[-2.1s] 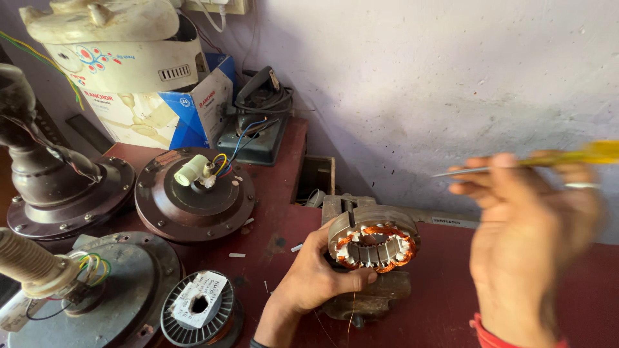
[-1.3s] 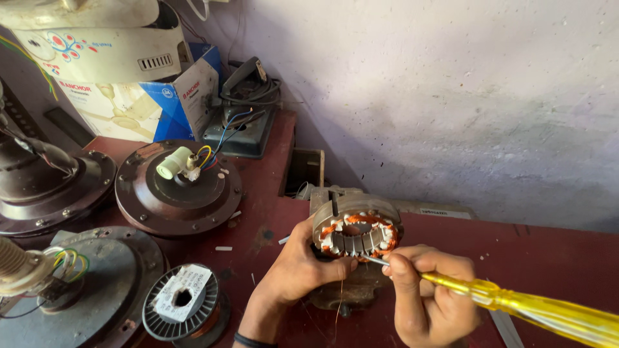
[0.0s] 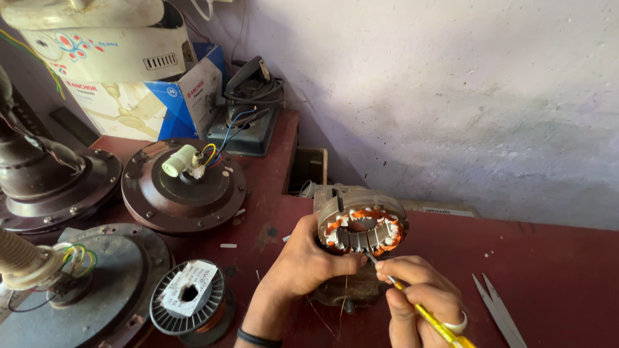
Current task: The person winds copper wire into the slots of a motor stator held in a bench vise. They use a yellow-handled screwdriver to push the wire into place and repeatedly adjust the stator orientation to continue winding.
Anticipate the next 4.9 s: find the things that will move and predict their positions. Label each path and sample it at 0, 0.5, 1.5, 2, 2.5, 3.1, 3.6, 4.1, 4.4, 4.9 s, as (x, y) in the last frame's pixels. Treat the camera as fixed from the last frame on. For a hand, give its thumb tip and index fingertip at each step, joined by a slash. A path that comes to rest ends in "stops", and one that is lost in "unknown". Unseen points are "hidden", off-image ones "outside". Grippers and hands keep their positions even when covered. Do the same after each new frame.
yellow-handled screwdriver: (447, 333) outside outside outside outside (396, 346) outside (464, 339) (461, 347) outside
left hand: (363, 263)/(365, 228) (361, 265)/(362, 231) (361, 264)/(361, 233) (360, 264)/(361, 233) (360, 263)/(362, 234) (358, 262)/(362, 233) (354, 264)/(360, 230) (356, 264)/(360, 231) (353, 265)/(358, 231) (345, 262)/(357, 229)
right hand: (394, 294)/(413, 289) (394, 288)/(419, 291) (390, 292)/(418, 295) (375, 284)/(401, 293) (360, 274)/(377, 286) (365, 264)/(377, 278) (368, 275)/(384, 290) (399, 264)/(414, 289) (400, 268)/(412, 295) (382, 271)/(393, 274)

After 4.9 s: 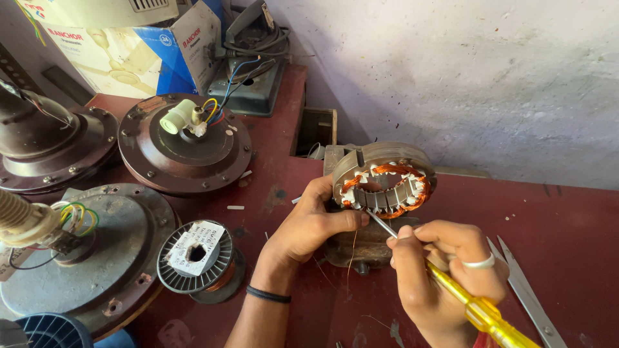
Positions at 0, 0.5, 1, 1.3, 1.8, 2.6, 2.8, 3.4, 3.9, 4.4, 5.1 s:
yellow-handled screwdriver: (478, 308) (448, 321) (450, 326) (450, 327) (411, 326) (473, 329) (475, 325) outside (449, 235) (458, 331) (458, 331)
left hand: (364, 221)/(377, 188) (366, 222)/(376, 188) (367, 223)/(378, 187) (366, 221)/(376, 186) (365, 222)/(376, 184) (381, 223)/(382, 181) (380, 222)/(380, 190) (375, 220)/(375, 166) (340, 150)/(333, 163) (352, 253)/(331, 253) (354, 273)/(345, 278)
right hand: (408, 230)/(421, 232) (392, 232)/(408, 247) (394, 234)/(410, 249) (395, 233)/(411, 251) (376, 231)/(385, 242) (415, 231)/(426, 250) (419, 232)/(430, 247) (536, 189)/(550, 184) (435, 255)/(456, 252) (384, 257)/(376, 235) (373, 249)/(367, 235)

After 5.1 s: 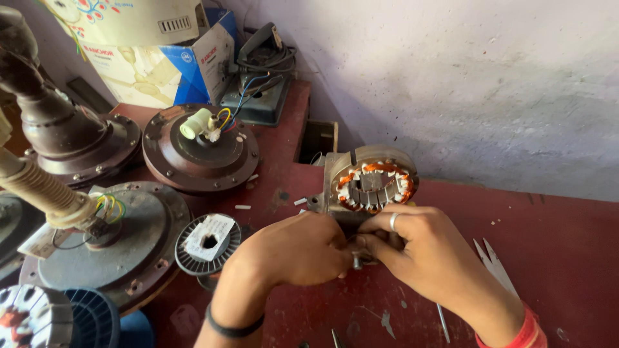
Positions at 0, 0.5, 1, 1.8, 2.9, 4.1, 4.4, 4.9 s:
left hand: (350, 262)/(343, 269) (360, 240)/(334, 238) (358, 255)/(342, 253) (367, 205)/(372, 249) (361, 221)/(345, 246) (370, 212)/(365, 249) (367, 219)/(362, 255) (356, 227)/(343, 267)
right hand: (367, 243)/(362, 230) (369, 233)/(367, 227) (372, 228)/(368, 225) (419, 205)/(401, 161) (391, 226)/(367, 184) (389, 231)/(370, 190) (386, 227)/(372, 194) (389, 222)/(369, 190)

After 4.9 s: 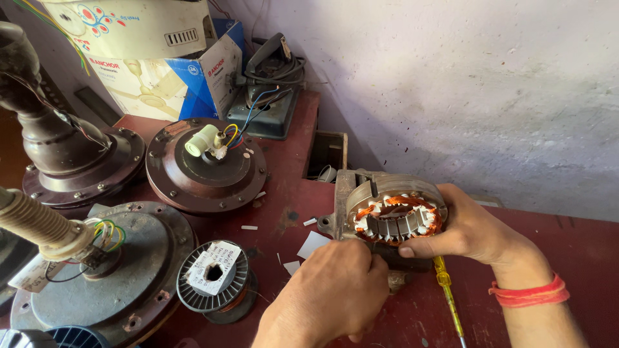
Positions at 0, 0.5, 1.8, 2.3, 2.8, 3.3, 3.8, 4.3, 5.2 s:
left hand: (374, 260)/(359, 305) (351, 289)/(345, 300) (394, 247)/(384, 203) (394, 246)/(384, 207) (398, 252)/(387, 207) (372, 262)/(338, 266) (362, 271)/(343, 278) (377, 300)/(335, 285) (321, 212)/(315, 167)
right hand: (408, 252)/(385, 214) (405, 264)/(379, 203) (405, 254)/(387, 218) (409, 253)/(388, 211) (412, 242)/(384, 205) (402, 259)/(380, 204) (403, 250)/(376, 203) (404, 248)/(375, 199) (394, 244)/(374, 196)

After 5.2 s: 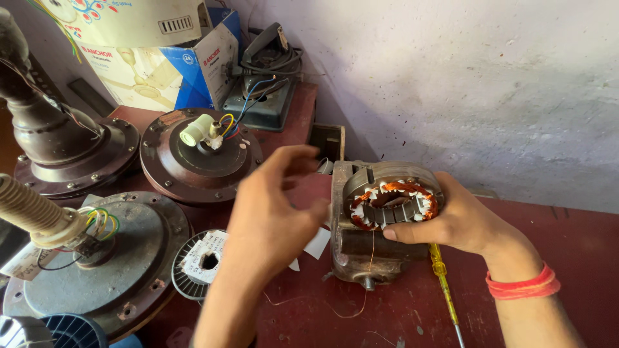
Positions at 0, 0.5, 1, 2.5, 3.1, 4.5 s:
motor stator with copper windings: (393, 199) (404, 196) (400, 159) hidden hidden hidden
black spool of copper wire with white label: (200, 266) (200, 266) (200, 266) (200, 266) (232, 344) outside
left hand: (318, 203)/(312, 157) (382, 234)/(378, 191) (384, 234)/(383, 195) (300, 298)/(301, 201) outside/(245, 277) outside/(331, 230)
right hand: (391, 235)/(372, 187) (402, 247)/(377, 199) (398, 234)/(385, 213) (457, 270)/(479, 218) outside outside/(380, 272)

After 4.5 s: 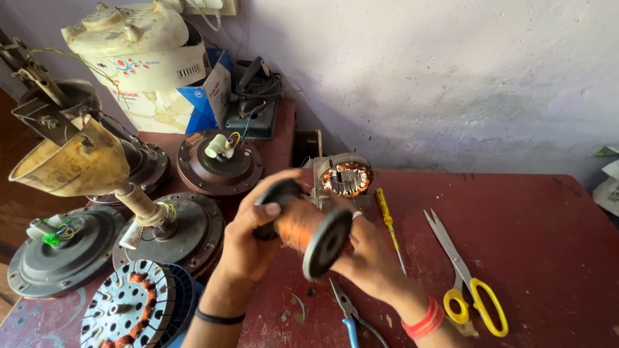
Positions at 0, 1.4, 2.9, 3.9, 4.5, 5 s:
motor stator with copper windings: (345, 177) (345, 177) (345, 177) (326, 167) stops
black spool of copper wire with white label: (302, 226) (243, 213) (244, 280) (229, 253) stops
left hand: (271, 213)/(297, 178) (221, 209)/(227, 180) (272, 265)/(256, 219) (342, 207)/(341, 192) (333, 203)/(339, 186) (322, 193)/(333, 191)
right hand: (312, 259)/(324, 199) (361, 271)/(361, 282) (337, 220)/(345, 213) (366, 214)/(367, 216) (344, 189)/(348, 185) (348, 201)/(354, 195)

